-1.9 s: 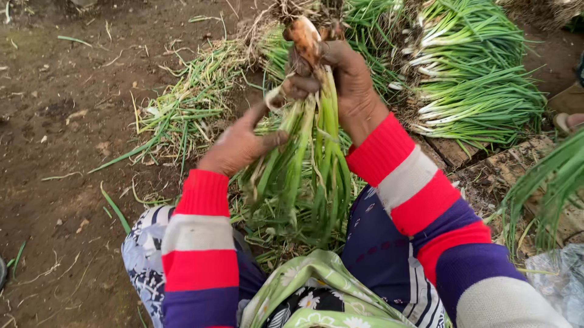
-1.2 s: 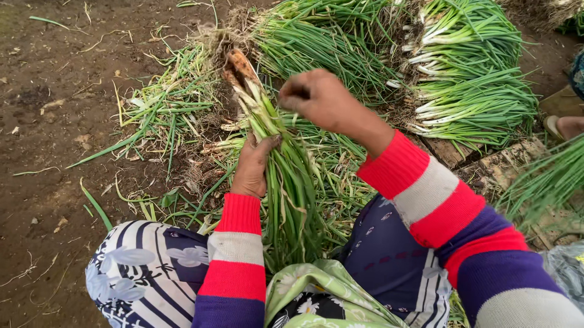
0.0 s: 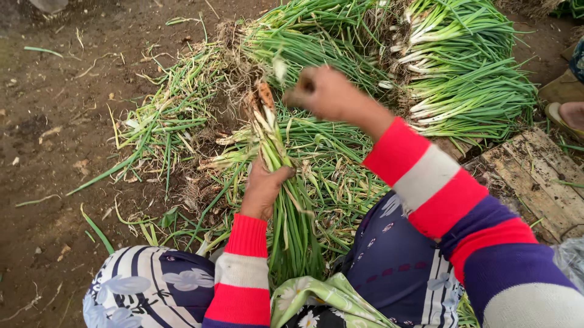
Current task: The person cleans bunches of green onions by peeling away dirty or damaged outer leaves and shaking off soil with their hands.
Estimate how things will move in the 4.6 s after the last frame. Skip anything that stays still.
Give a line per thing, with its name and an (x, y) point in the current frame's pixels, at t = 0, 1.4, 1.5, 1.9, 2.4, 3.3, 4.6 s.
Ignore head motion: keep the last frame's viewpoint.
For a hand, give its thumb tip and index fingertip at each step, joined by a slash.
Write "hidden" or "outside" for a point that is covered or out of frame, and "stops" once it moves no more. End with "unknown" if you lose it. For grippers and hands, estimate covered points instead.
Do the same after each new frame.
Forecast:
bunch of green onions: (281, 173) (323, 175) (324, 174) (334, 186) (328, 182) (290, 165) (307, 175)
left hand: (292, 177)/(285, 159) (335, 186)/(336, 161) (335, 185)/(339, 162) (347, 192)/(353, 164) (340, 195)/(338, 179) (300, 182)/(288, 167) (322, 178)/(307, 153)
right hand: (285, 104)/(300, 109) (330, 67)/(344, 68) (330, 76)/(354, 65) (361, 76)/(365, 82) (342, 56)/(353, 74) (359, 40)/(351, 69) (310, 142)/(316, 138)

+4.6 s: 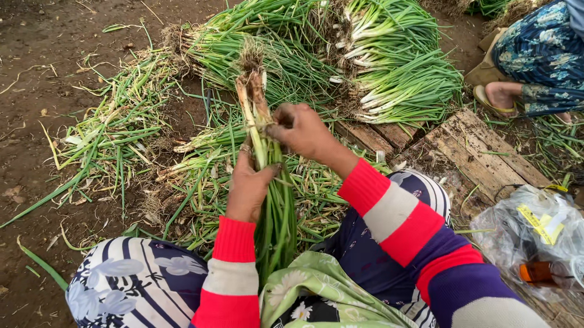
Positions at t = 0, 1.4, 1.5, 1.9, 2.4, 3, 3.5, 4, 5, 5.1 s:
bunch of green onions: (270, 169) (278, 196) (269, 195) (275, 177) (273, 178) (253, 187) (249, 199) (233, 198) stops
left hand: (285, 169)/(268, 147) (312, 183)/(300, 165) (295, 181)/(286, 164) (295, 176)/(278, 158) (278, 171)/(278, 162) (243, 179)/(272, 184) (248, 189)/(266, 191) (213, 180)/(229, 177) (207, 174)/(259, 177) (205, 174)/(241, 172)

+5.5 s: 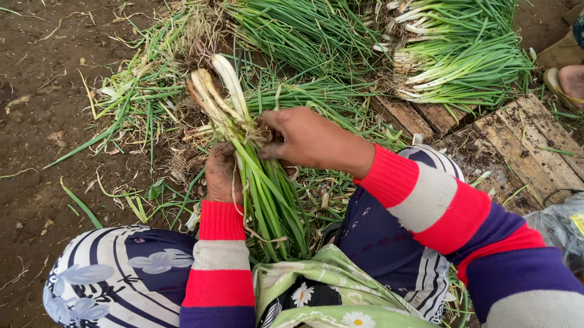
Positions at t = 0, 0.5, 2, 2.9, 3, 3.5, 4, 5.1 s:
bunch of green onions: (254, 164) (255, 158) (237, 167) (252, 157) (252, 158) (256, 158) (264, 156) (260, 159)
left hand: (227, 144)/(242, 138) (240, 147)/(274, 126) (202, 152)/(258, 123) (251, 134)/(242, 142) (255, 133)/(245, 139) (261, 140)/(240, 119) (264, 138)/(254, 125) (244, 137)/(247, 129)
right hand: (264, 155)/(263, 132) (275, 88)/(275, 95) (310, 36)/(309, 39) (248, 128)/(255, 117) (240, 134)/(253, 122) (266, 60)/(266, 80) (278, 79)/(277, 88) (240, 125)/(242, 122)

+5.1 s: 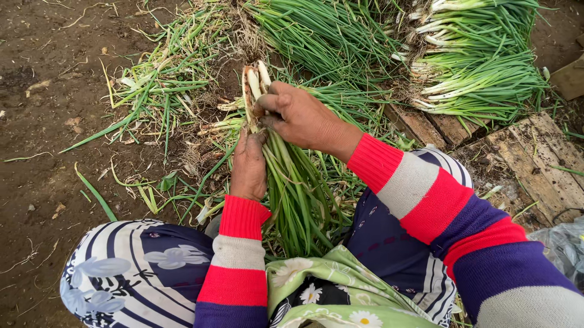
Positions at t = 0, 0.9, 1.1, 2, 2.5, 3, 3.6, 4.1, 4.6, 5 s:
bunch of green onions: (278, 157) (283, 158) (280, 157) (276, 165) (265, 170) (280, 157) (274, 166) (273, 166) (271, 180) (274, 183)
left hand: (265, 134)/(266, 127) (272, 139)/(262, 113) (273, 139)/(263, 113) (292, 147)/(281, 135) (265, 141)/(258, 131) (285, 139)/(284, 130) (287, 136)/(269, 117) (284, 147)/(275, 129) (302, 163)/(284, 147) (306, 168)/(273, 148)
right hand: (263, 122)/(265, 119) (268, 125)/(281, 133) (272, 127)/(286, 137) (274, 143)/(273, 153) (317, 72)/(314, 85) (261, 117)/(283, 100) (270, 104)/(279, 107) (315, 36)/(315, 56) (285, 139)/(277, 124) (290, 137)/(282, 135)

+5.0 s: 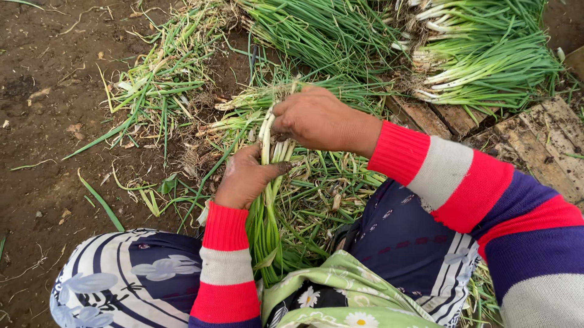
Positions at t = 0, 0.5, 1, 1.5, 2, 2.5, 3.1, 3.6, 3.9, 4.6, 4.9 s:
bunch of green onions: (267, 187) (265, 168) (253, 164) (268, 167) (245, 180) (243, 220) (261, 164) (284, 150) (284, 144) (316, 142) (314, 144)
left hand: (298, 170)/(266, 150) (283, 157)/(278, 140) (262, 145)/(253, 129) (272, 154)/(267, 141) (258, 164)/(252, 144) (215, 226)/(234, 195) (268, 144)/(243, 119) (261, 131)/(263, 117) (249, 133)/(248, 121) (277, 117)/(291, 114) (298, 116)/(289, 107)
right hand: (281, 139)/(273, 137) (287, 101)/(294, 112) (306, 89)/(297, 92) (286, 111)/(292, 110) (274, 107)/(274, 113) (309, 128)/(310, 161) (291, 100)/(299, 88) (291, 89)/(278, 56) (304, 67)/(294, 49) (308, 47)/(298, 48) (297, 63)/(282, 63)

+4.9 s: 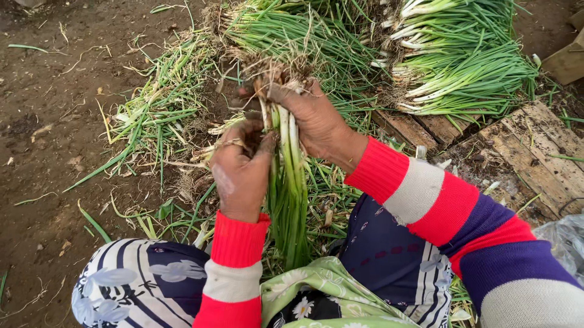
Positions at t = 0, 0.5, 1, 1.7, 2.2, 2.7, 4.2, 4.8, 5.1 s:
bunch of green onions: (288, 164) (294, 177) (293, 181) (297, 172) (288, 186) (313, 170) (312, 134) (282, 138) (279, 143)
left hand: (274, 139)/(265, 131) (265, 144)/(266, 146) (199, 127)/(202, 126) (263, 129)/(251, 124) (260, 142)/(254, 137) (251, 143)/(249, 137) (279, 127)/(253, 79) (279, 149)/(274, 134) (267, 159)/(268, 140)
right hand: (265, 93)/(254, 94) (256, 123)/(250, 111) (248, 142)/(247, 116) (273, 105)/(266, 111) (249, 131)/(283, 116) (257, 133)/(276, 103) (309, 33)/(290, 42) (275, 89)/(270, 80) (272, 91)/(277, 66)

